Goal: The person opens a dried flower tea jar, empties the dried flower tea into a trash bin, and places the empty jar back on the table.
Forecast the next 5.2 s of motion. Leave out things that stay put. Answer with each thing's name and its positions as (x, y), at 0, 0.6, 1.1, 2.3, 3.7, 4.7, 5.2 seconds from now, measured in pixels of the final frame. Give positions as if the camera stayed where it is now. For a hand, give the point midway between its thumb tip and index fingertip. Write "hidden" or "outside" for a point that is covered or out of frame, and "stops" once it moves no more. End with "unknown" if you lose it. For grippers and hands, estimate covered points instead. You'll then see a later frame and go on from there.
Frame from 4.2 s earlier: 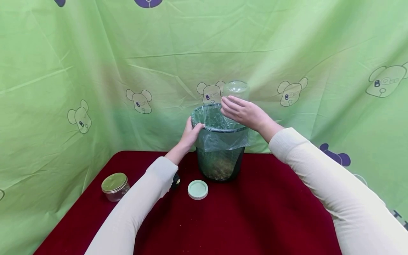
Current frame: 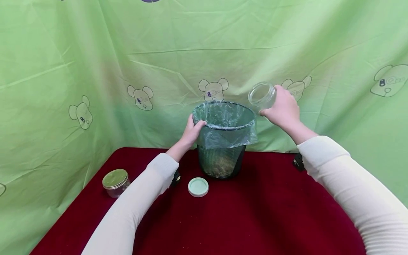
clear empty jar: (263, 96) (272, 108) (273, 114) (269, 133) (248, 164) (237, 179) (235, 182)
right hand: (272, 101) (276, 105) (275, 111) (273, 131) (252, 162) (242, 179) (240, 181)

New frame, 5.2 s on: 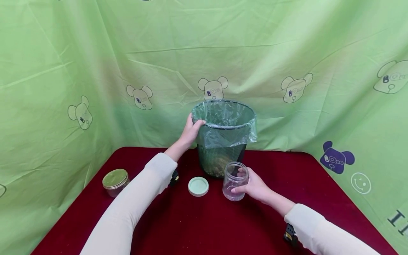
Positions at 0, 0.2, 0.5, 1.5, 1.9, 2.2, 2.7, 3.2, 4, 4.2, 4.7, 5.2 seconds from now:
left hand: (204, 115) (204, 115) (202, 115) (192, 115) (184, 116) (177, 119) (162, 131) (141, 145) (118, 167) (116, 172) (116, 180) (119, 184)

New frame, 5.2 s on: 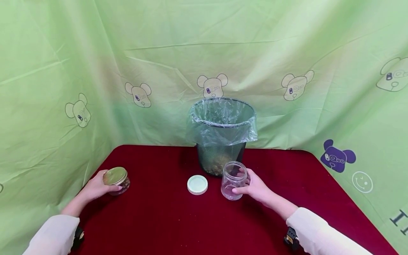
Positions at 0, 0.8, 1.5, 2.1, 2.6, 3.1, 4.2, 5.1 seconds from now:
small jar with gold lid: (117, 181) (123, 184) (138, 186) (150, 189) (159, 193) (171, 198) (191, 204) (203, 206)
left hand: (118, 182) (125, 184) (140, 186) (152, 190) (161, 193) (175, 198) (194, 204) (207, 209)
right hand: (241, 181) (252, 173) (254, 169) (245, 171) (237, 178) (231, 185) (219, 203) (212, 209)

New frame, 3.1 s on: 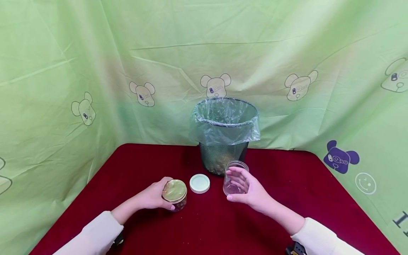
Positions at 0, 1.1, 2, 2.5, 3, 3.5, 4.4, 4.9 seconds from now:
small jar with gold lid: (175, 195) (193, 202) (205, 205) stops
left hand: (178, 196) (196, 203) (209, 208) stops
right hand: (233, 184) (221, 201) (214, 207) (212, 209) stops

